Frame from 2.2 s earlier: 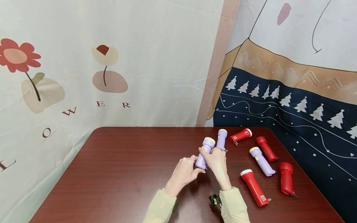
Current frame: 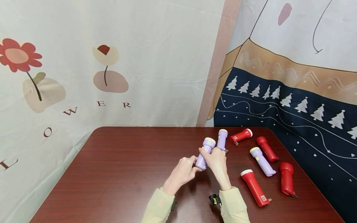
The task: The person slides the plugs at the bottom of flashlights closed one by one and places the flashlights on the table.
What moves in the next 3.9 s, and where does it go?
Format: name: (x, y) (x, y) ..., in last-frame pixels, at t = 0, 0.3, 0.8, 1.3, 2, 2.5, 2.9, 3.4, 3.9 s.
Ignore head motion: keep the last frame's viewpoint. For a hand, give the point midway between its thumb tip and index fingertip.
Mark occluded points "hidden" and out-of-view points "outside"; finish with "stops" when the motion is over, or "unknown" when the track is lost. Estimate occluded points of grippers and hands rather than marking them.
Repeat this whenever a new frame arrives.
purple flashlight: (205, 154) (204, 154) (205, 154) (204, 153) (172, 150) (143, 162) (137, 166) stops
left hand: (195, 166) (194, 166) (194, 166) (193, 166) (130, 144) (107, 152) (108, 153) (113, 152) (132, 157)
right hand: (200, 154) (200, 153) (199, 154) (199, 152) (165, 149) (136, 161) (130, 164) (132, 162) (159, 145)

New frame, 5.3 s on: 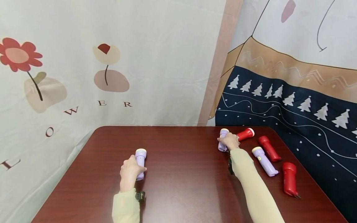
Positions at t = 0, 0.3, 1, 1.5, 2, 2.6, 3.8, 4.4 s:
purple flashlight: (223, 140) (223, 140) (223, 138) (221, 135) (217, 137) (211, 145) (199, 151) (198, 152)
left hand: (135, 166) (134, 166) (135, 166) (134, 166) (135, 166) (135, 166) (187, 161) (191, 165)
right hand: (218, 139) (219, 139) (219, 138) (216, 135) (212, 136) (206, 144) (194, 150) (192, 151)

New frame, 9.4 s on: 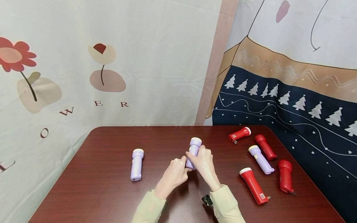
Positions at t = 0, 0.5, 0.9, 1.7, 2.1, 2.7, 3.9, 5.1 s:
purple flashlight: (193, 154) (193, 154) (193, 155) (192, 156) (186, 159) (156, 163) (149, 164) (149, 164)
left hand: (182, 167) (182, 167) (182, 168) (132, 163) stops
right hand: (188, 153) (188, 153) (187, 154) (186, 156) (180, 158) (150, 163) (142, 163) (142, 166)

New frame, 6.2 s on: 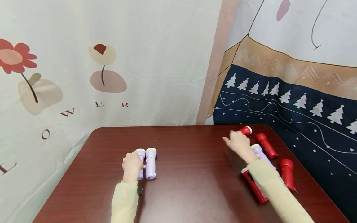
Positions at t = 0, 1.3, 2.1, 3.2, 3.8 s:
purple flashlight: (263, 157) (262, 159) (250, 146) (217, 147) (205, 151)
left hand: (134, 164) (134, 164) (143, 154) (173, 156) (189, 163)
right hand: (223, 139) (254, 156) (243, 142) (211, 142) (199, 145)

